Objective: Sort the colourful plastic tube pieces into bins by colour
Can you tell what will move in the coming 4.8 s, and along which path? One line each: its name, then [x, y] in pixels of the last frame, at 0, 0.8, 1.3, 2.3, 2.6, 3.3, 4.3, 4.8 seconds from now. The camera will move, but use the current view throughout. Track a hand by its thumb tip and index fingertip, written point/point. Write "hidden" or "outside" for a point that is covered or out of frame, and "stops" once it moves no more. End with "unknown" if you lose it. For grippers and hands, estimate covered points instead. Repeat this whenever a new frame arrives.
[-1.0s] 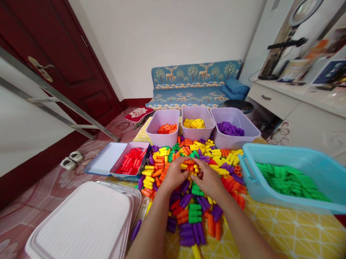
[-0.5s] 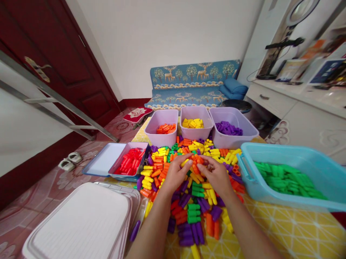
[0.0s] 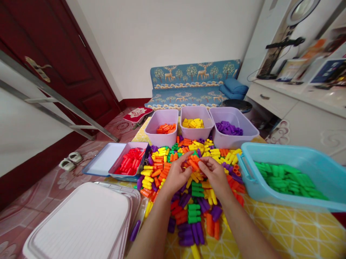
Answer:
left hand: [193, 168]/[194, 153] [193, 165]/[192, 165] [167, 130]/[162, 123] [188, 164]/[186, 154] [198, 172]/[198, 162] [190, 170]/[193, 159] [195, 169]/[199, 164] [199, 180]/[203, 166]
right hand: [199, 162]/[199, 162] [203, 162]/[200, 160] [204, 162]/[201, 160] [205, 162]/[201, 160] [204, 163]/[201, 158] [205, 162]/[202, 153] [222, 175]/[211, 164] [209, 167]/[204, 162]

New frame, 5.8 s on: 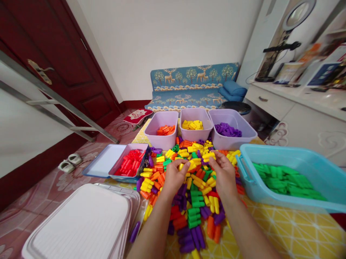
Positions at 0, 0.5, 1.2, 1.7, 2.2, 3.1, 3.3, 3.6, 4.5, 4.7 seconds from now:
yellow tube piece: [209, 157] [189, 171] hidden hidden hidden hidden hidden hidden hidden hidden
green tube piece: hidden hidden hidden hidden hidden [171, 165] [176, 162] [186, 164] hidden hidden
green tube piece: hidden hidden [194, 155] [194, 155] [194, 155] [193, 155] [192, 156] [199, 166] hidden hidden
left hand: [189, 163]/[190, 164] [175, 154]/[186, 147] [178, 161]/[183, 155] [179, 173]/[186, 164] [174, 163]/[178, 158] [169, 170]/[173, 160] [177, 167]/[177, 157] [187, 168]/[187, 157] [181, 165]/[179, 158] [186, 182]/[183, 163]
right hand: [208, 158]/[211, 152] [189, 168]/[190, 158] [190, 172]/[187, 164] [189, 174]/[186, 166] [188, 175]/[187, 173] [193, 158]/[192, 152] [192, 157]/[190, 152] [196, 163]/[193, 158] [242, 151]/[234, 147] [212, 184]/[207, 168]

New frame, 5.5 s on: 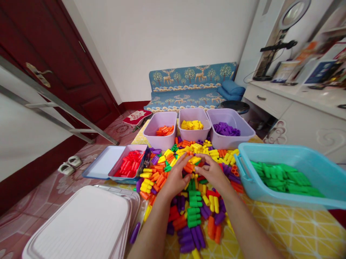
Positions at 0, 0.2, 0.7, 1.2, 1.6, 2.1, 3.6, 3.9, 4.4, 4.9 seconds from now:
yellow tube piece: hidden hidden hidden [197, 173] [193, 170] [196, 163] [199, 165] [202, 168] [186, 163] [196, 161]
left hand: [190, 175]/[193, 156] [188, 173]/[193, 158] [182, 167]/[180, 156] [182, 172]/[189, 160] [183, 171]/[189, 160] [185, 167]/[185, 159] [184, 165]/[183, 159] [181, 162]/[181, 165] [182, 162]/[184, 163] [181, 163]/[185, 162]
right hand: [195, 168]/[195, 157] [193, 169]/[194, 157] [202, 168]/[199, 157] [200, 178]/[193, 166] [196, 175]/[192, 163] [198, 164]/[196, 166] [201, 161]/[198, 162] [201, 162]/[201, 163] [188, 162]/[186, 158] [199, 158]/[197, 155]

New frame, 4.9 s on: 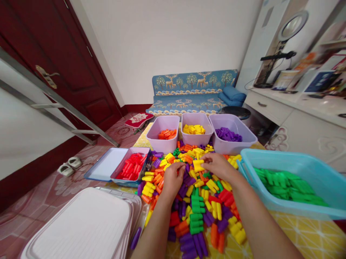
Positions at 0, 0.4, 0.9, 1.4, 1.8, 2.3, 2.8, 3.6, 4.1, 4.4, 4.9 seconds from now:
purple tube piece: hidden [195, 163] [212, 138] hidden hidden hidden hidden hidden hidden hidden hidden
orange tube piece: hidden hidden hidden hidden hidden hidden [182, 165] [176, 150] hidden hidden hidden
left hand: [184, 167]/[187, 166] [184, 168]/[187, 166] [184, 168]/[187, 167] [183, 169]/[178, 161] [189, 175]/[186, 159] [186, 167]/[186, 160] [187, 169]/[183, 155] [171, 147]/[171, 146] [173, 149]/[170, 142] [180, 237]/[177, 185] [204, 219]/[196, 178]
right hand: [202, 162]/[199, 160] [198, 165]/[192, 157] [216, 144]/[215, 142] [205, 167]/[208, 158] [193, 173]/[193, 157] [198, 166]/[196, 161] [195, 170]/[194, 160] [199, 165]/[198, 163] stops

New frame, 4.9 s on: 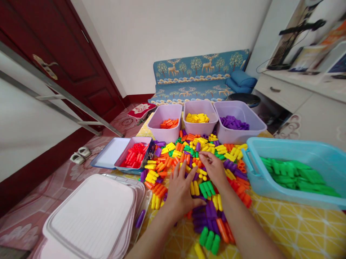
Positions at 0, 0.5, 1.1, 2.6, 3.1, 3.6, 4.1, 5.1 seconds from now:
left hand: [205, 205]/[198, 166] [194, 156]/[195, 147] [185, 163]/[187, 155] [197, 154]/[199, 142] [186, 150]/[189, 147] [180, 155]/[184, 149] [181, 160]/[186, 150] [176, 133]/[173, 122]
right hand: [201, 155]/[199, 154] [208, 152]/[208, 148] [205, 154]/[205, 151] [201, 159]/[203, 146] [200, 158]/[198, 154] stops

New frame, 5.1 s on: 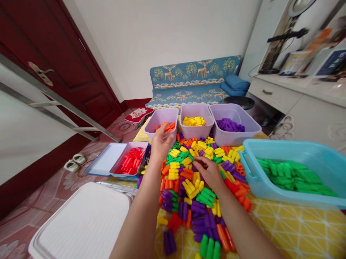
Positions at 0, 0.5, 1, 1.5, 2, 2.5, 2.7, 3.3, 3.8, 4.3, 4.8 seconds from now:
yellow tube piece: hidden hidden [193, 159] [196, 157] [199, 145] hidden hidden hidden hidden hidden hidden
yellow tube piece: hidden hidden [182, 159] [177, 160] [181, 158] [180, 157] [179, 157] [175, 156] [184, 155] [177, 160] [177, 160]
left hand: [173, 137]/[169, 125] [173, 174]/[183, 163] [190, 159]/[188, 154] [185, 158]/[182, 152] [181, 156]/[180, 152] [180, 157]/[179, 152] [181, 158]/[179, 151] [181, 157]/[179, 152] [186, 168]/[186, 150] [185, 159]/[182, 148] [184, 157]/[182, 151]
right hand: [195, 162]/[193, 159] [194, 164]/[193, 160] [194, 163]/[193, 153] [196, 162]/[198, 157] [198, 145]/[199, 136] [200, 152]/[191, 149] [195, 155]/[189, 152] [209, 155]/[209, 146] [198, 165]/[191, 151] [193, 165]/[191, 151] [192, 164]/[191, 156]

